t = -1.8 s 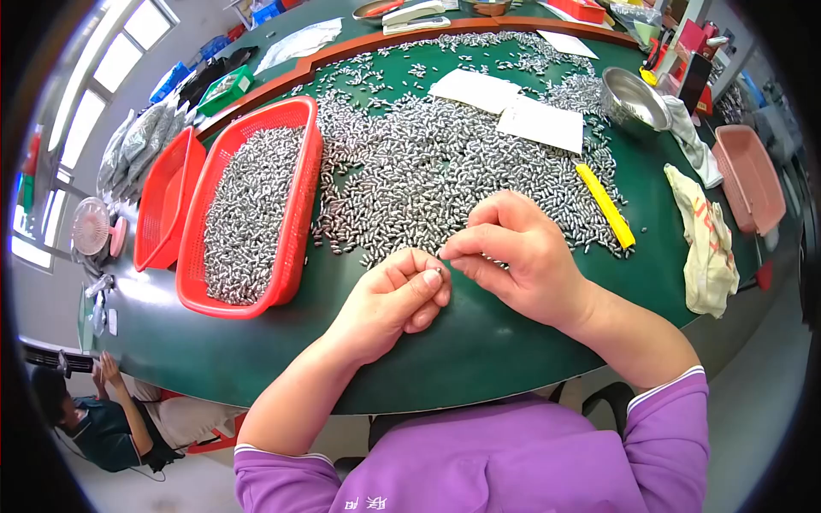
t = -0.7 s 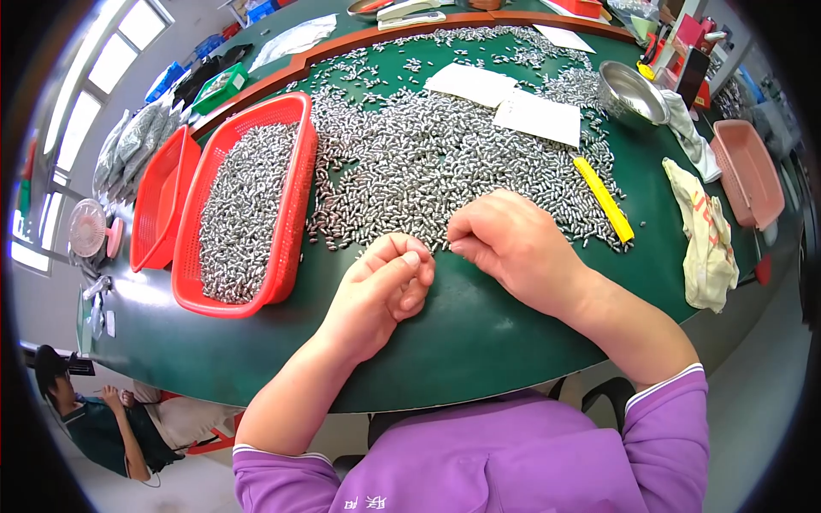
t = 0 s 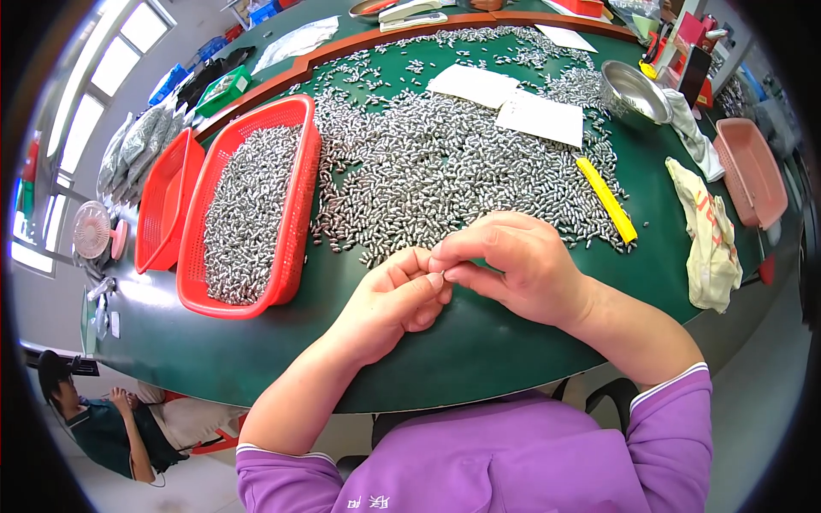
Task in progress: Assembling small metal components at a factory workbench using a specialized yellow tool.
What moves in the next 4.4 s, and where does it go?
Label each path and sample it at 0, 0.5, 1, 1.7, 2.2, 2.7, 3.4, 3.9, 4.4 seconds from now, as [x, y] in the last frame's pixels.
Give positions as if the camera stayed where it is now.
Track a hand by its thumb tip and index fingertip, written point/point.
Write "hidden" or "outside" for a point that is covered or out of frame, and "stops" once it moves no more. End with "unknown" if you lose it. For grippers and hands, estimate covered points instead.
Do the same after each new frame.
left hand: [437, 274]/[444, 272] [427, 266]/[440, 263] [412, 260]/[423, 251] [430, 269]/[438, 265] [425, 259]/[439, 266] [413, 250]/[430, 253] [430, 266]/[444, 272] [428, 260]/[439, 269] [423, 258]/[437, 269]
right hand: [453, 276]/[447, 255] [459, 262]/[450, 250] [474, 254]/[476, 245] [451, 271]/[446, 258] [455, 268]/[449, 255] [472, 251]/[468, 239] [454, 268]/[455, 255] [456, 266]/[452, 255] [460, 260]/[453, 250]

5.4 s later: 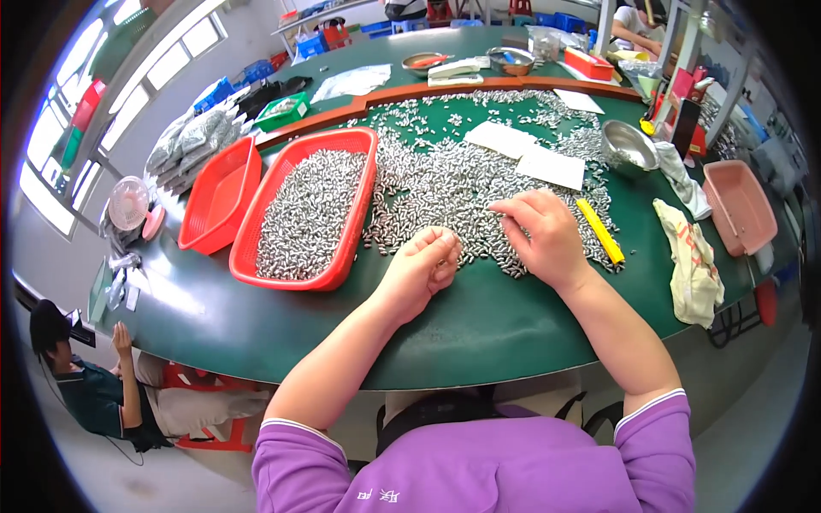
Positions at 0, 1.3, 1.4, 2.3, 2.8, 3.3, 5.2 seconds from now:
left hand: [450, 235]/[454, 244] [410, 215]/[419, 222] [410, 216]/[420, 223] [325, 266]/[324, 262] [461, 403]/[458, 400] [456, 392]/[457, 392] [376, 420]/[371, 414]
right hand: [506, 221]/[500, 209] [500, 213]/[493, 203] [502, 213]/[494, 203] [504, 202]/[497, 193] [537, 414]/[531, 406] [572, 477]/[562, 460] [508, 414]/[498, 397]

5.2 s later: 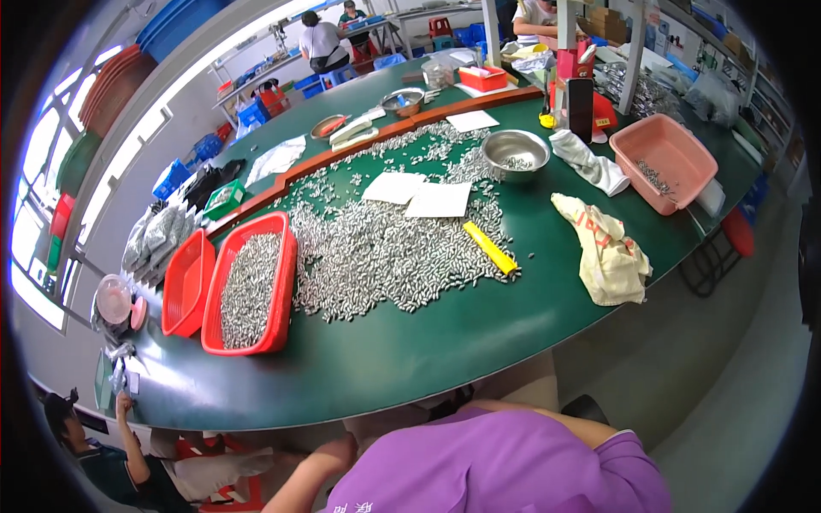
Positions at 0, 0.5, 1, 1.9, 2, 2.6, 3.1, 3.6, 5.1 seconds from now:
left hand: [358, 452]/[354, 449] [363, 291]/[371, 297] [378, 292]/[380, 293] [367, 290]/[367, 293] [372, 293]/[370, 293] [326, 436]/[332, 434] [327, 472]/[332, 478] [347, 460]/[353, 462] outside
right hand: [461, 426]/[449, 413] [478, 388]/[460, 386] [491, 412]/[485, 406] [421, 401]/[419, 409] [422, 404]/[419, 413] [434, 424]/[438, 430] [453, 422]/[458, 424] [460, 423]/[465, 422] [515, 472]/[495, 469]

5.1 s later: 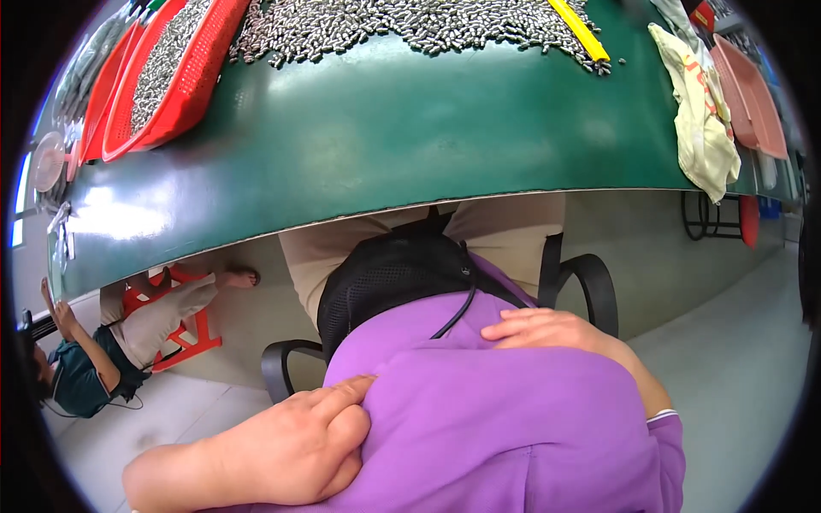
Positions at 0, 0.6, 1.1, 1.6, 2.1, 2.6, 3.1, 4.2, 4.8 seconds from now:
left hand: [347, 451]/[346, 430] [374, 219]/[388, 219] [430, 222]/[435, 212] [371, 236]/[382, 236] [341, 46]/[345, 44] [350, 66]/[356, 60] [348, 52]/[347, 41] [329, 52]/[325, 43] [327, 55]/[316, 48]
right hand: [531, 367]/[503, 354] [467, 283]/[460, 270] [467, 268]/[461, 257] [426, 38]/[390, 23] [388, 42]/[383, 14] [402, 34]/[407, 22] [399, 28]/[405, 20] [407, 12]/[389, 2] [403, 16]/[381, 3]

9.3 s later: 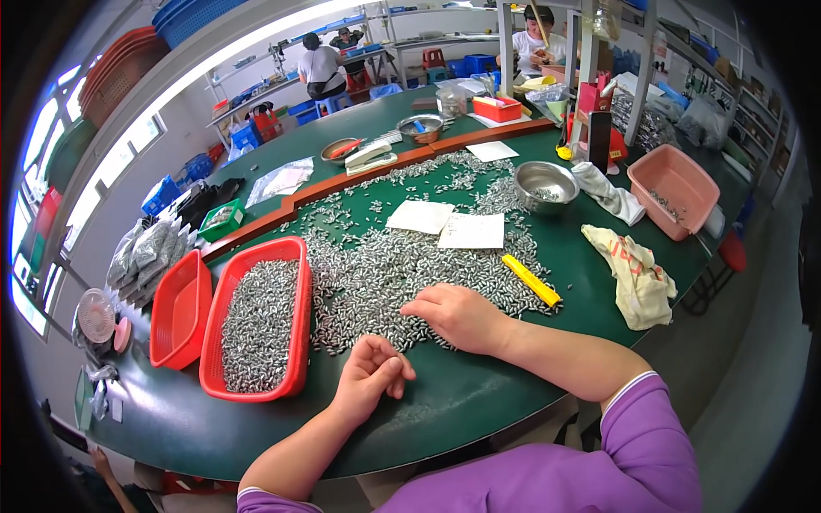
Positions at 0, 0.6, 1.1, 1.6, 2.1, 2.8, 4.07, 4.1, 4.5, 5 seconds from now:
yellow utility knife: [531, 280] [531, 280] [531, 280] [531, 280] [531, 280] [524, 269] [427, 354] [427, 355] [434, 316] [435, 345]
right hand: [428, 320]/[410, 311] [425, 319]/[410, 309] [423, 324]/[415, 310] [430, 311]/[436, 309] [436, 297]/[433, 286] [520, 271]/[520, 256] [423, 366]/[411, 352] [423, 366]/[411, 352] [423, 334]/[414, 306] [424, 354]/[407, 340]

